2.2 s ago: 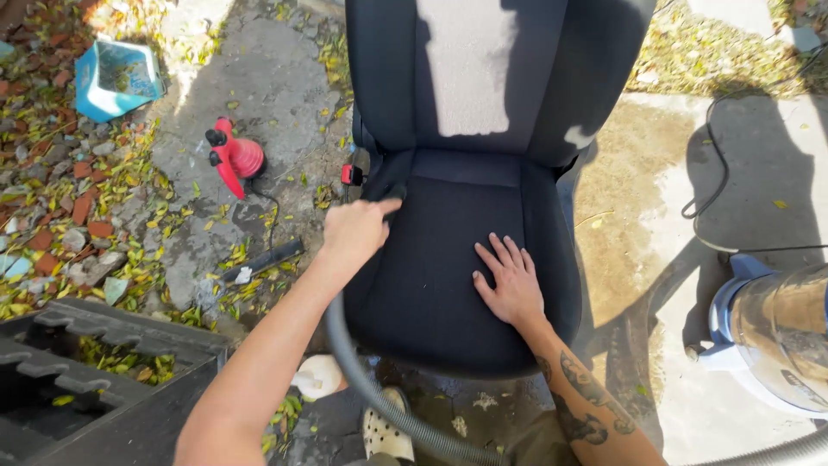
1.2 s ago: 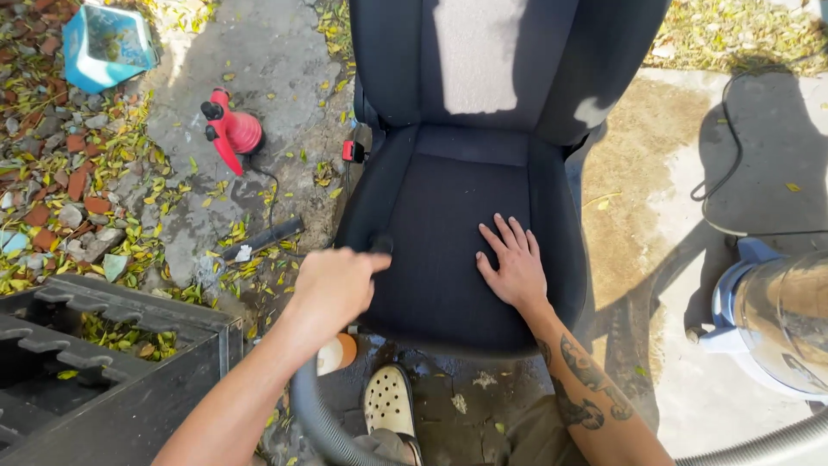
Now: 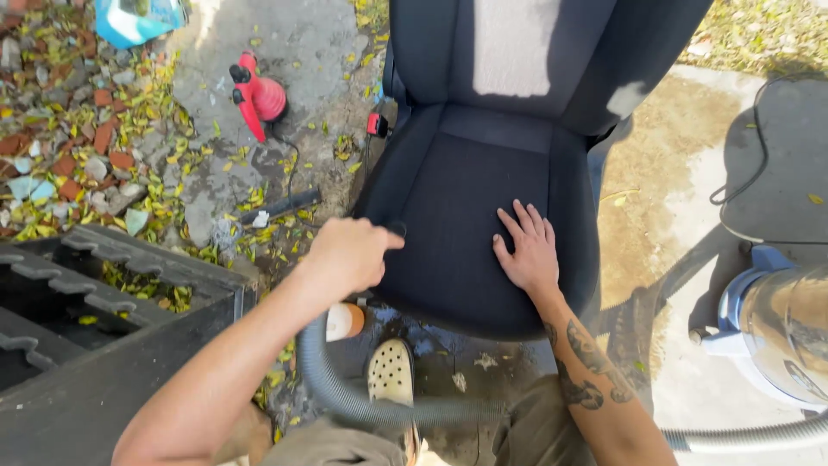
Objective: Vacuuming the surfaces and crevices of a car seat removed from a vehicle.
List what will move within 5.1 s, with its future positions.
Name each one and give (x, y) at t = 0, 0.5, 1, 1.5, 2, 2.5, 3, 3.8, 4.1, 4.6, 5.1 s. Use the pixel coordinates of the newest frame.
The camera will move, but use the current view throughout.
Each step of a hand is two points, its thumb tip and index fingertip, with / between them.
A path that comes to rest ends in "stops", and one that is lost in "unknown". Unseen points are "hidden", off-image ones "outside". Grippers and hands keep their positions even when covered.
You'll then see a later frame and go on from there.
grey ribbed vacuum hose with black nozzle: (323, 382) (332, 356) (348, 344) (371, 324) (351, 325) (333, 361) (336, 366) (354, 363) (377, 346) (349, 377) (357, 373)
left hand: (382, 248)/(398, 239) (386, 227)/(403, 221) (390, 217)/(403, 213) (408, 192)/(421, 184) (395, 203)/(412, 192) (392, 229)/(407, 218) (379, 241)/(398, 226) (379, 244)/(400, 229) (402, 211)/(420, 191) (369, 272)/(389, 248) (373, 259)/(390, 234)

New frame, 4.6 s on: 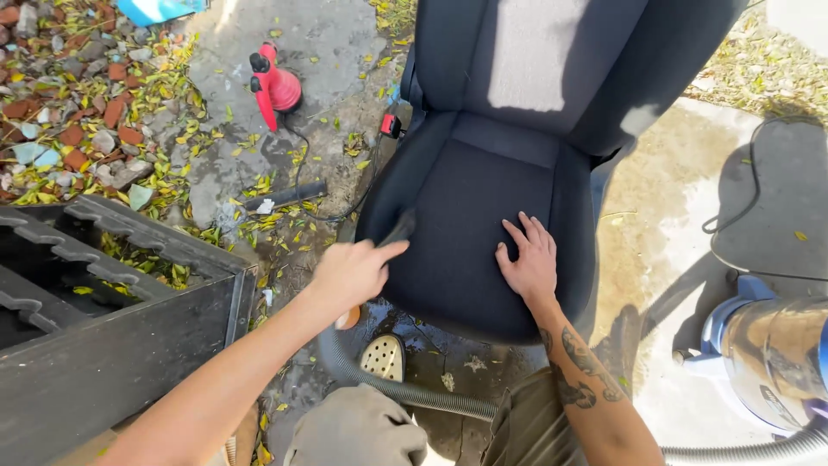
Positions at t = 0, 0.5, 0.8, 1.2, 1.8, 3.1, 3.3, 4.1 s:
grey ribbed vacuum hose with black nozzle: (349, 374) (357, 370) (308, 397) (317, 388) (405, 293) (370, 300) (395, 290) (393, 280)
left hand: (375, 272)/(397, 249) (380, 259)/(399, 236) (348, 307)/(366, 282) (355, 285)/(373, 258) (475, 170)/(486, 147) (437, 180)/(450, 165) (452, 169)/(464, 149) (456, 175)/(468, 154)

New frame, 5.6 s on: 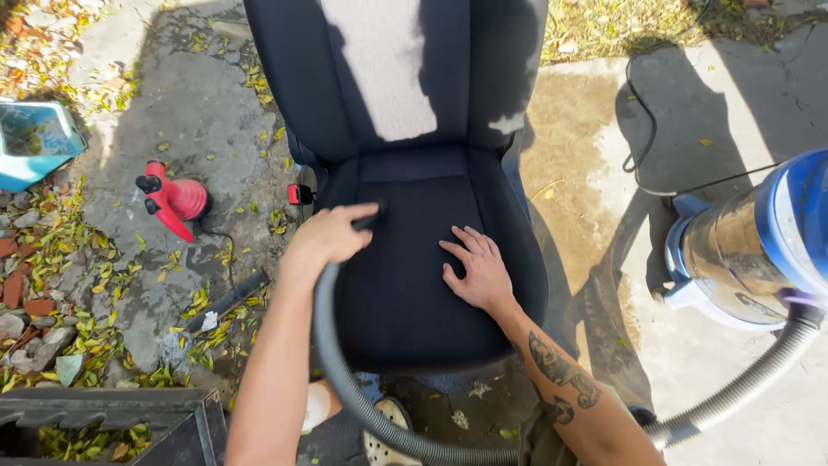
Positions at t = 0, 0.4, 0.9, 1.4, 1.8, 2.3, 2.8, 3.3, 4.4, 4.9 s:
grey ribbed vacuum hose with black nozzle: (334, 366) (334, 373) (362, 361) (366, 353) (375, 358) (377, 377) (383, 372) (389, 374) (412, 360) (403, 354)
left hand: (363, 238)/(376, 214) (369, 242)/(382, 218) (388, 230)/(401, 203) (399, 224)/(408, 197) (403, 213)/(405, 182) (405, 220)/(409, 193) (419, 219)/(427, 195) (435, 235)/(450, 213) (456, 201)/(465, 177) (456, 216)/(467, 192)
right hand: (447, 270)/(441, 246) (446, 270)/(441, 245) (447, 271)/(441, 246) (445, 271)/(440, 245) (445, 270)/(440, 244) (446, 271)/(441, 246) (447, 270)/(443, 246) (453, 291)/(450, 262) (457, 336)/(461, 303) (457, 337)/(460, 304)

